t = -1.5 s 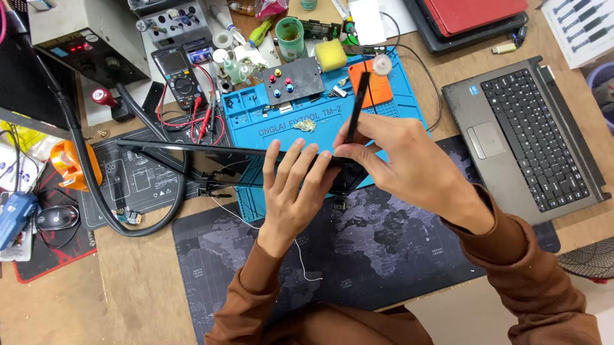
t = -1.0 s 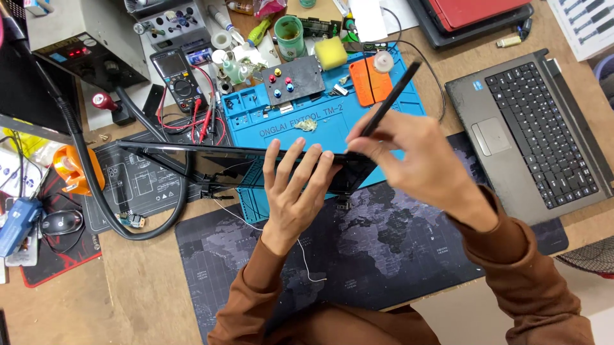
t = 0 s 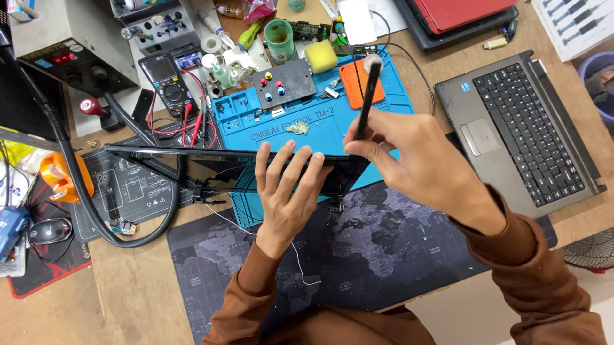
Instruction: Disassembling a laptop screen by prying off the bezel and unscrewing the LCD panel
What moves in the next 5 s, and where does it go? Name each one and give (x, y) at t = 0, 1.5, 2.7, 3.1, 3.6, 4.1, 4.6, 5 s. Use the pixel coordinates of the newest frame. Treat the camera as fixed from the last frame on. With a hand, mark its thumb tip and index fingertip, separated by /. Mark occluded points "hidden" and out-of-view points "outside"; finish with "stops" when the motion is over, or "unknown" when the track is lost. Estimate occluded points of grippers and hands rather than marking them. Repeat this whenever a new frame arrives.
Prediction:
thin black pry tool: (367, 103) (337, 90) (393, 79) (438, 133) (381, 126) (386, 128) (373, 97) (394, 94)
right hand: (347, 149)/(350, 145) (321, 134)/(320, 137) (360, 104)/(355, 110) (385, 141)/(390, 138) (361, 149)/(352, 146) (365, 147)/(358, 145) (362, 140)/(358, 144) (369, 139)/(363, 137)

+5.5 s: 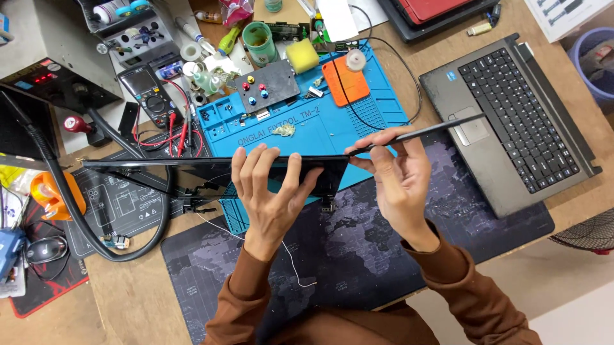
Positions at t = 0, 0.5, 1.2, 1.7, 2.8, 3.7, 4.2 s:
black Acer laptop screen assembly: (228, 179) (226, 181) (222, 217) (242, 248) (249, 237) (239, 232) (241, 228)
thin black pry tool: (414, 134) (406, 147) (373, 138) (328, 155) (267, 106) (274, 121) (287, 132)
left hand: (318, 165)/(298, 154) (316, 166)/(296, 145) (229, 170)/(203, 161) (225, 185)/(213, 177) (247, 161)/(236, 139) (228, 154)/(214, 136) (234, 151)/(221, 135)
right hand: (379, 147)/(378, 146) (378, 157)/(378, 154) (350, 164)/(348, 158) (315, 179)/(309, 171) (246, 131)/(246, 125) (252, 141)/(257, 134) (266, 152)/(272, 144)

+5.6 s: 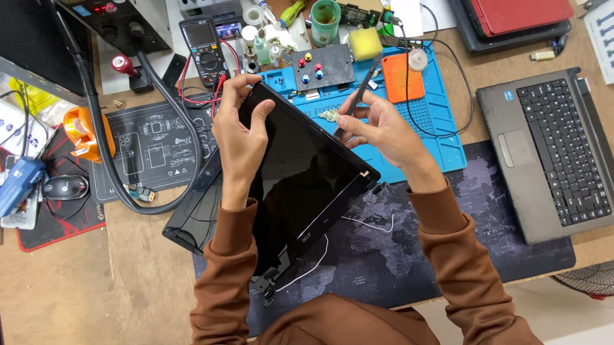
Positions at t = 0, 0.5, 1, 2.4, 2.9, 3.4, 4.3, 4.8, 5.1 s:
black Acer laptop screen assembly: (271, 184) (273, 185) (272, 186) (271, 185) (276, 187) (277, 200) (269, 184) (270, 184) (279, 189)
thin black pry tool: (357, 99) (361, 106) (366, 104) (367, 102) (357, 101) (359, 108) (377, 109) (377, 112) (381, 120)
left hand: (270, 94)/(259, 76) (275, 95)/(264, 76) (280, 98)/(268, 78) (279, 95)/(268, 75) (272, 97)/(269, 71) (318, 144)/(318, 133) (300, 127)/(300, 117) (301, 126)/(302, 118) (326, 135)/(325, 126)
right hand: (337, 120)/(337, 111) (342, 125)/(343, 117) (348, 126)/(349, 118) (346, 122)/(348, 115) (334, 123)/(336, 112) (332, 131)/(335, 122) (349, 132)/(351, 126) (346, 138)/(349, 133) (361, 136)/(362, 130)

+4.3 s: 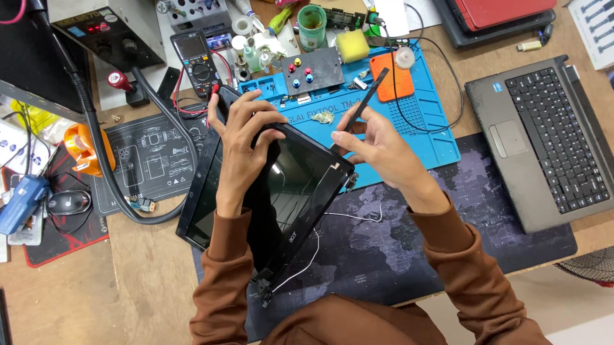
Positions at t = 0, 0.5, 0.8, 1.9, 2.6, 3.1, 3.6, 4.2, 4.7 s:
black Acer laptop screen assembly: (261, 188) (262, 188) (274, 193) (299, 207) (297, 207) (297, 208) (295, 212) (294, 214) (302, 210)
thin black pry tool: (361, 108) (361, 111) (369, 119) (387, 146) stops
left hand: (287, 131)/(287, 121) (290, 129)/(290, 122) (316, 137)/(315, 128) (338, 151)/(327, 135) (338, 141)/(328, 137) (338, 144)/(326, 134) (309, 157)/(293, 159) (309, 158)/(291, 156) (276, 174)/(263, 159)
right hand: (336, 133)/(338, 126) (334, 139)/(336, 133) (351, 136)/(352, 130) (343, 145)/(349, 140) (344, 145)/(352, 141) (343, 144)/(348, 131) (322, 154)/(318, 142) (311, 154)/(312, 144) (329, 150)/(331, 136)

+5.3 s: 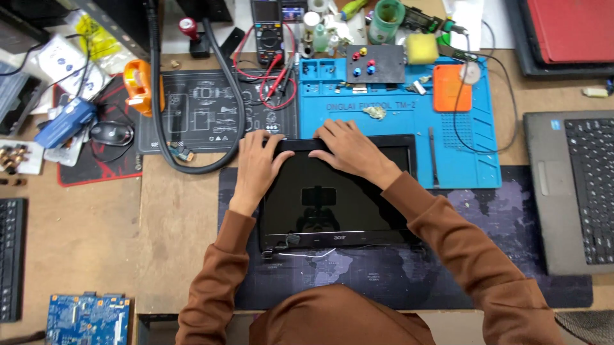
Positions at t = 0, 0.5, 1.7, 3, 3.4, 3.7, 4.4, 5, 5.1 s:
black Acer laptop screen assembly: (338, 194) (337, 193) (334, 180) (351, 215) stops
left hand: (294, 152)/(282, 139) (267, 151)/(256, 138) (305, 107)/(303, 97) (336, 141)/(333, 116) (343, 137)/(339, 129) (344, 134)/(339, 131) stops
right hand: (312, 155)/(317, 138) (282, 152)/(285, 136) (360, 151)/(369, 128) (363, 139)/(366, 133) (361, 138)/(365, 131) (361, 138)/(367, 133) (357, 137)/(361, 133) stops

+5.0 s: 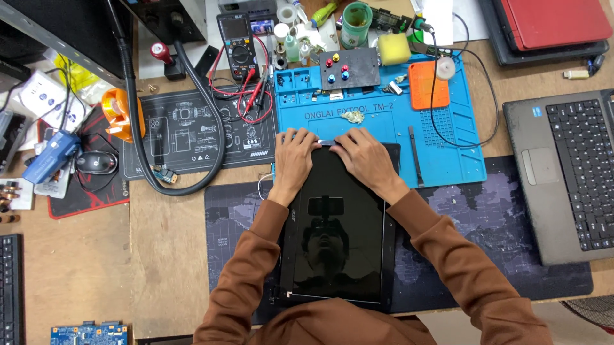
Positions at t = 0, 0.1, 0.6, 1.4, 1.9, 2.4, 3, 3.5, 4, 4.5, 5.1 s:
black Acer laptop screen assembly: (339, 225) (338, 225) (338, 224) (339, 224) (338, 224) (343, 205) (297, 183) (308, 192) stops
left hand: (321, 143)/(315, 144) (321, 142)/(315, 144) (321, 142)/(314, 142) (321, 143)/(314, 139) (308, 188)/(281, 183) (311, 161)/(292, 151) (333, 146)/(326, 126) (348, 153)/(336, 139) (353, 151)/(346, 140) stops
right hand: (333, 147)/(337, 142) (334, 146)/(338, 141) (333, 143)/(336, 140) (333, 145)/(337, 140) (323, 152)/(334, 142) (329, 128)/(345, 121) (368, 167)/(381, 167) (378, 175)/(388, 174) (381, 174)/(391, 176) stops

